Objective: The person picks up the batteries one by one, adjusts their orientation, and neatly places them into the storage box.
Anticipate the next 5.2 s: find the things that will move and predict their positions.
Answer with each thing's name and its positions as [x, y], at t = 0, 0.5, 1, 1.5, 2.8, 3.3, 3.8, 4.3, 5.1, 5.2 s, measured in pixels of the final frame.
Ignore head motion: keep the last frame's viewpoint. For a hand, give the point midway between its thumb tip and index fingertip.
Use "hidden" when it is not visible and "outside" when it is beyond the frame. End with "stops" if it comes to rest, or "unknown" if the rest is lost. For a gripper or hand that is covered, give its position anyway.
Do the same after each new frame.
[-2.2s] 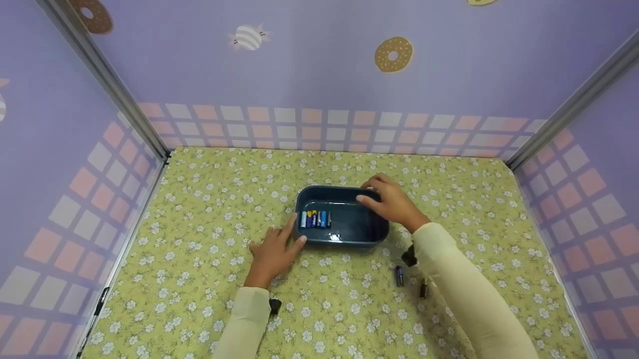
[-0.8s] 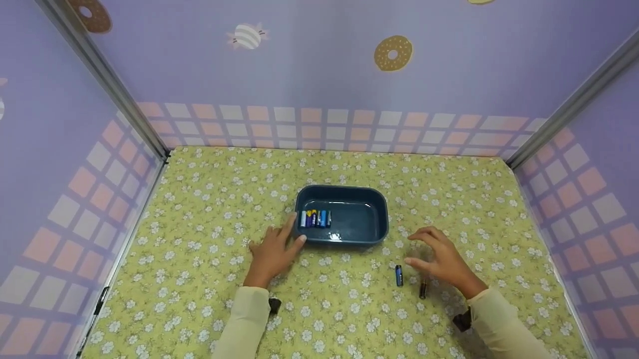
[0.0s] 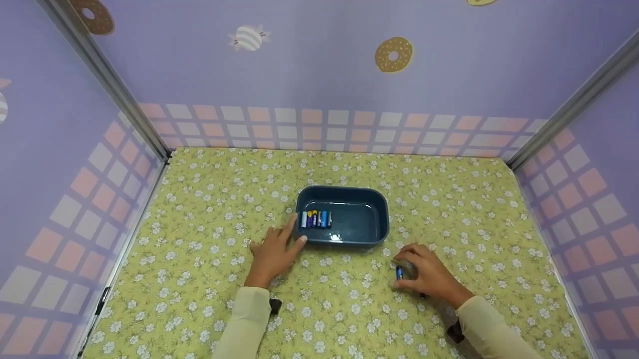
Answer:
blue battery: [399, 274] [399, 274] [401, 274] [396, 266] [355, 214] [341, 211] [335, 213] stops
right hand: [390, 269] [390, 274] [391, 274] [388, 266] [347, 213] [333, 210] [329, 211] stops

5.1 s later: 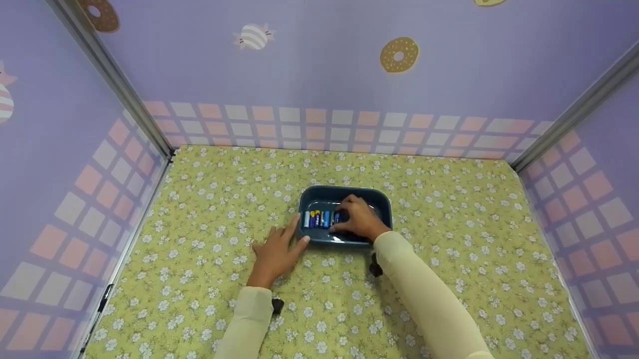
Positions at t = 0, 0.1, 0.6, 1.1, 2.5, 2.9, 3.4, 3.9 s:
black and copper battery: hidden hidden [426, 291] [426, 291] [427, 291] [428, 288] [425, 286] [413, 269]
right hand: [330, 217] [330, 216] [357, 200] [402, 211] [416, 289] [417, 288] [414, 285] [404, 269]

